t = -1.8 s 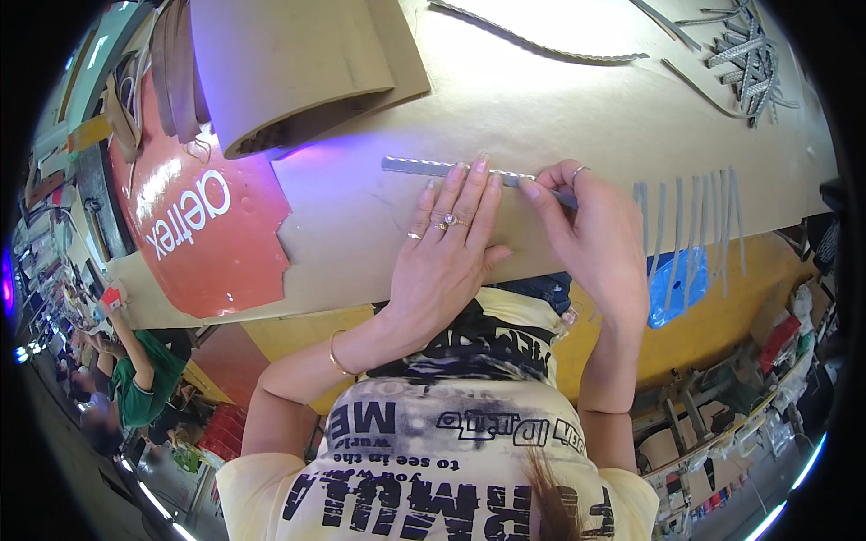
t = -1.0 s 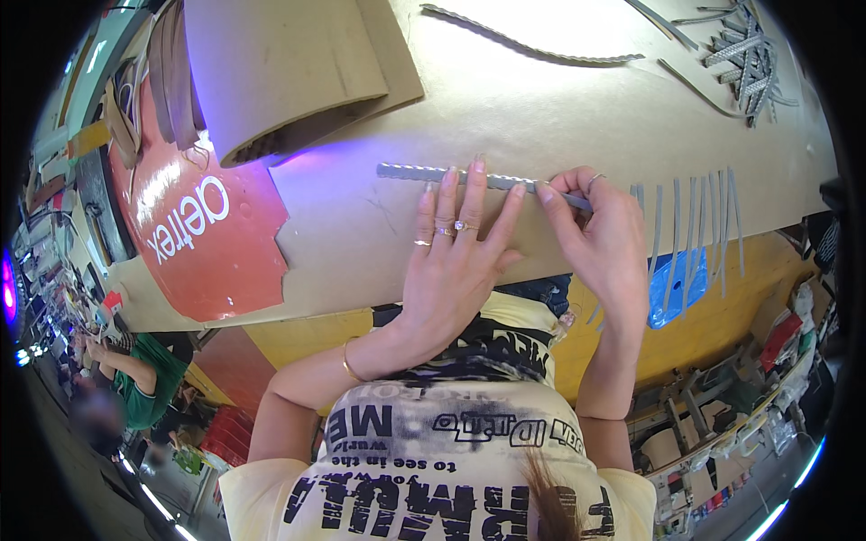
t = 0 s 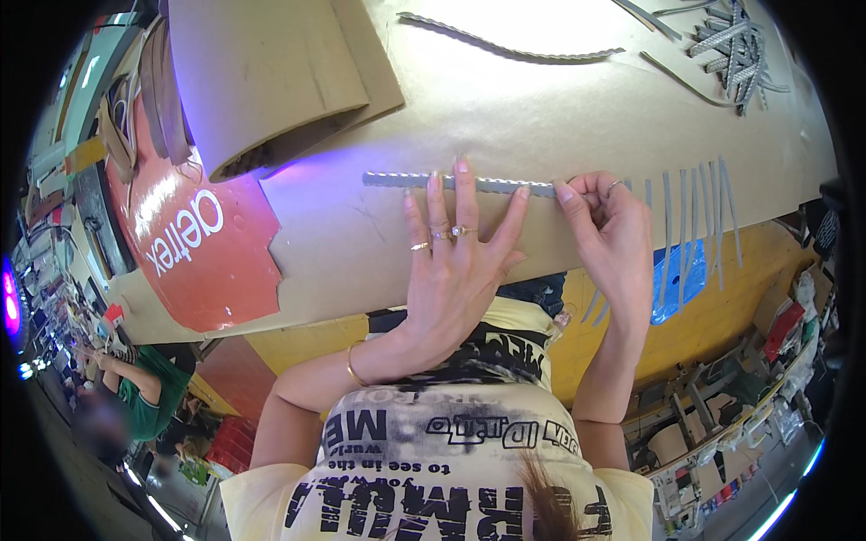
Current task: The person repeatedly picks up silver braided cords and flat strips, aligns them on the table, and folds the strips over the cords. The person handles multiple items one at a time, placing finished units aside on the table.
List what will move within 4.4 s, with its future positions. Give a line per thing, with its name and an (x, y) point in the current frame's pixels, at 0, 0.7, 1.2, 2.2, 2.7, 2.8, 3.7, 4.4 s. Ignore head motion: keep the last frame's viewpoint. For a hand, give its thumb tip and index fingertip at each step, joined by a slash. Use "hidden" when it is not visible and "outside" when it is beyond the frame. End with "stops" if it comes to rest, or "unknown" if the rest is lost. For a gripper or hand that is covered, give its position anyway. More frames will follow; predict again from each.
silver braided cord with gray backing: (467, 184) (478, 184) (469, 185) (502, 214) hidden hidden (41, 236) (52, 233)
left hand: (513, 253)/(521, 190) (514, 250)/(527, 188) (523, 243)/(547, 189) (507, 206)/(508, 189) (169, 108)/(156, 77) (153, 102)/(143, 72) (145, 147)/(131, 126) (130, 181)/(110, 160)
right hand: (563, 187)/(569, 197) (576, 190)/(578, 200) (576, 189)/(580, 198) (566, 197)/(571, 178) (573, 177)/(569, 167) (579, 167)/(574, 160) (592, 160)/(587, 164) (591, 163)/(587, 163)

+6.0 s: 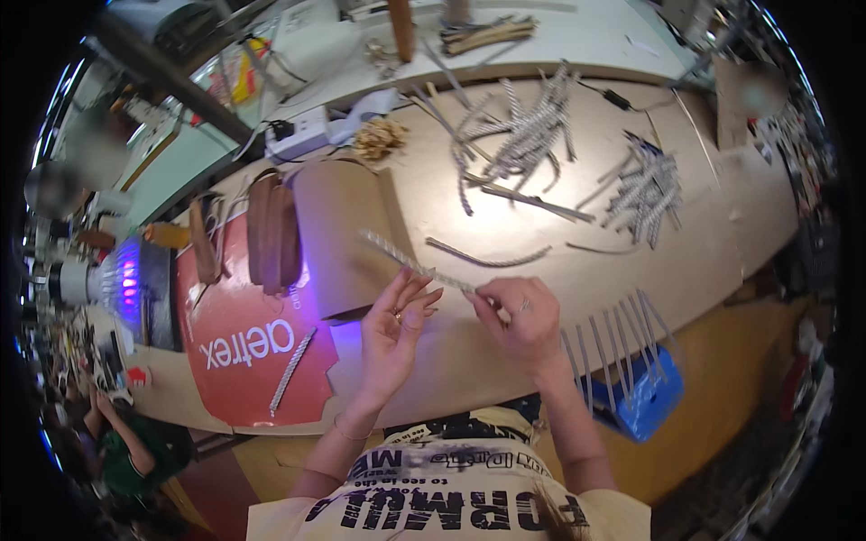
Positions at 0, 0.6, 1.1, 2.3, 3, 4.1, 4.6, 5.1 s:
silver braided cord with gray backing: (426, 272) (275, 267) (257, 264) (307, 299) (244, 408) (317, 405) (314, 404) (305, 412)
silver braided cord with gray backing: hidden hidden hidden (590, 127) (311, 371) (301, 369) (300, 363) (290, 371)
left hand: (417, 307)/(410, 271) (244, 264)/(249, 247) (212, 263)/(215, 247) (256, 268)/(262, 249) (223, 382)/(223, 370) (323, 413)/(314, 403) (320, 409)/(311, 401) (308, 403)/(300, 383)
right hand: (483, 291)/(494, 289) (365, 291)/(359, 275) (328, 273)/(327, 268) (578, 141)/(586, 142) (364, 364)/(358, 356) (322, 340)/(312, 320) (336, 366)/(327, 332) (338, 375)/(336, 359)

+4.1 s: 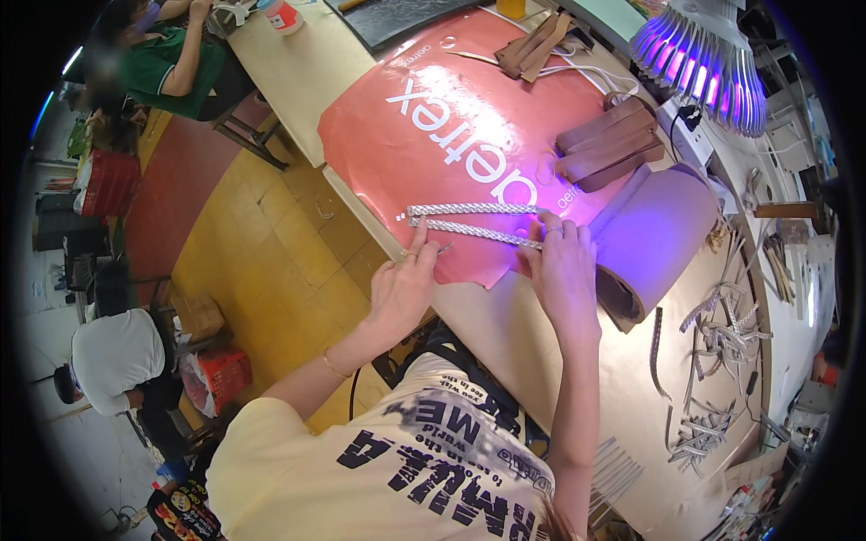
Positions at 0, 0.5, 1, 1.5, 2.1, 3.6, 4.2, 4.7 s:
silver braided cord with gray backing: (426, 260) (425, 255) (452, 276) (600, 338) (644, 262) (602, 369) stops
left hand: (421, 270)/(428, 256) (423, 265)/(429, 250) (472, 277)/(483, 251) (640, 308)/(655, 285) (651, 231)/(660, 219) (593, 380)/(595, 374) (558, 385)/(591, 384) (555, 380)/(591, 386)
right hand: (528, 246)/(542, 223) (500, 269)/(530, 241) (513, 289)/(518, 272) (577, 369)/(579, 345) (629, 329)/(649, 326) (624, 391)/(629, 387) (585, 415)/(602, 420) (593, 410)/(599, 415)

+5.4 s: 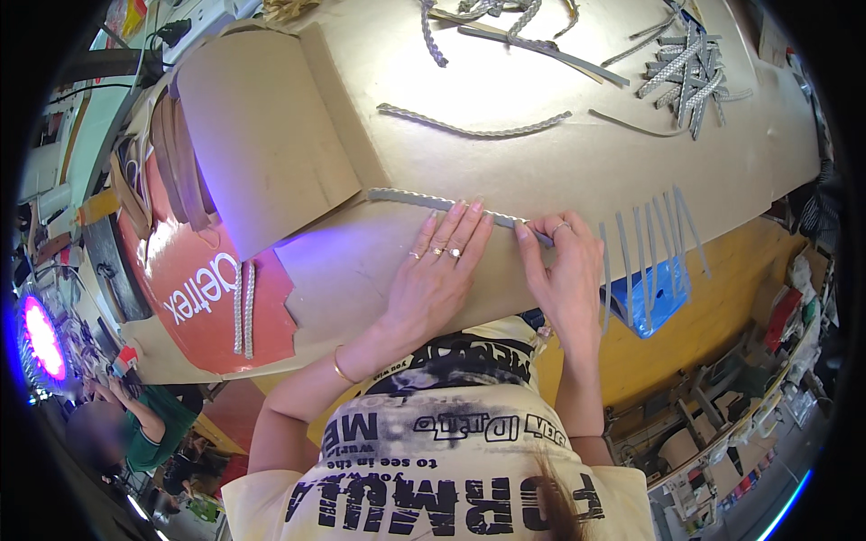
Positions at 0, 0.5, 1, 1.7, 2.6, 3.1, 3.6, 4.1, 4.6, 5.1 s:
silver braided cord with gray backing: (460, 208) (461, 209) (459, 210) (462, 210) (458, 207) (504, 197) (730, 125) (730, 125) hidden hidden
curved silver braided cord: (474, 134) (474, 134) (474, 134) (474, 134) (474, 134) (474, 134) (474, 134) (474, 134) (479, 134) (524, 144)
flat gray strip: (635, 128) (635, 128) (635, 128) (635, 128) (635, 128) (635, 128) (635, 128) (727, 136) (658, 127) (647, 187)
left hand: (459, 265)/(486, 217) (461, 259)/(501, 222) (467, 256)/(508, 223) unknown
right hand: (524, 230)/(531, 233) (535, 229)/(543, 233) (542, 228)/(548, 233) (559, 236)/(565, 237) (525, 253)/(538, 226) (527, 218)/(538, 213) (661, 137)/(674, 124) (726, 112)/(720, 111) (662, 143)/(637, 130) (653, 205)/(636, 170)

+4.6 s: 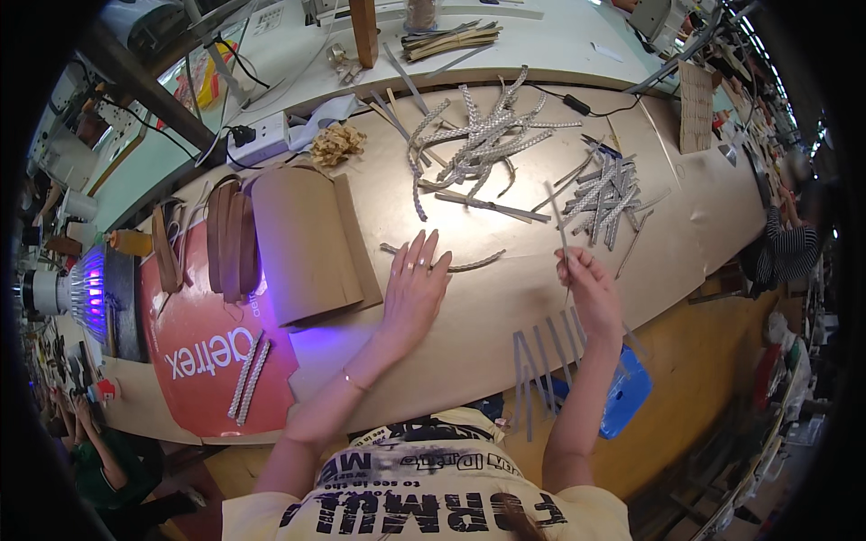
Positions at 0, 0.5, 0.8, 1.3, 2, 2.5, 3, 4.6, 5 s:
curved silver braided cord: (445, 268) (471, 272) (433, 302) (431, 305) (424, 314) (433, 319) (422, 324) (431, 314) (429, 311)
flat gray strip: (564, 246) (561, 291) (534, 294) (543, 307) (522, 314) (448, 351) (444, 330) (425, 319) (423, 315)
left hand: (444, 280)/(443, 264) (461, 275)/(469, 274) (429, 302)/(441, 290) (417, 329)/(426, 311) (448, 366)/(432, 319) (451, 364)/(439, 325) (407, 335)/(408, 327) (395, 351)/(381, 325) (391, 347)/(377, 317)
right hand: (571, 257)/(554, 253) (571, 303)/(557, 282) (546, 308)/(531, 283) (549, 311)/(525, 301) (523, 327)/(519, 327) (447, 349)/(454, 350) (432, 334)/(441, 339) (398, 315)/(410, 322) (397, 311)/(408, 319)

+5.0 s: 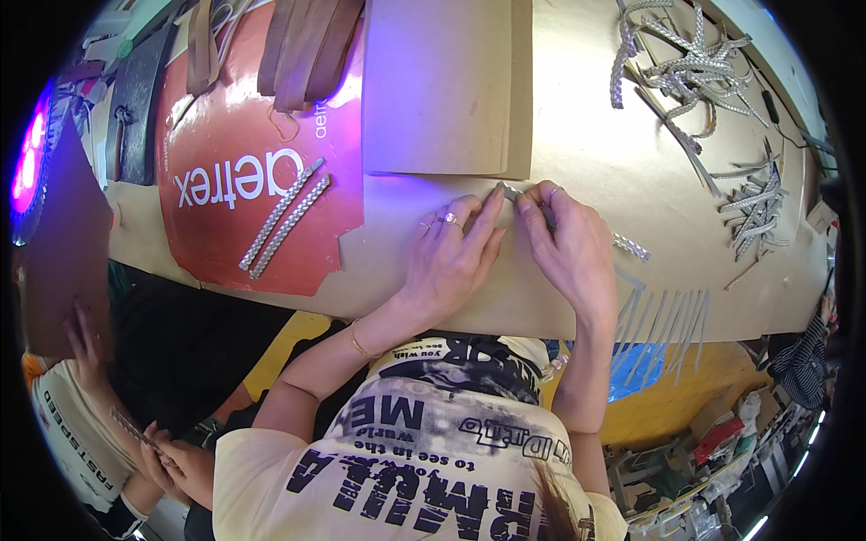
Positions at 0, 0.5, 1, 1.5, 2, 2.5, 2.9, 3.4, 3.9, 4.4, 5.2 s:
flat gray strip: (558, 219) (571, 228) (572, 227) (573, 229) (571, 229) (572, 226) (574, 228) (572, 229) (570, 229) (571, 228) (559, 224)
left hand: (493, 234)/(497, 193) (496, 232)/(497, 187) (492, 232)/(494, 187) (490, 243)/(499, 195) (505, 255)/(510, 213) (506, 247)/(507, 195) (507, 242)/(512, 194) (505, 245)/(516, 201) (501, 250)/(533, 213) (496, 239)/(490, 186) (524, 265)/(531, 210)
right hand: (528, 199)/(532, 212) (548, 210)/(555, 220) (556, 215)/(561, 224) (554, 215)/(559, 222) (553, 215)/(551, 224) (557, 215)/(559, 225) (557, 214)/(559, 223) (558, 215)/(559, 221) (555, 215)/(558, 220) (554, 214)/(559, 221) (576, 224)/(580, 233)

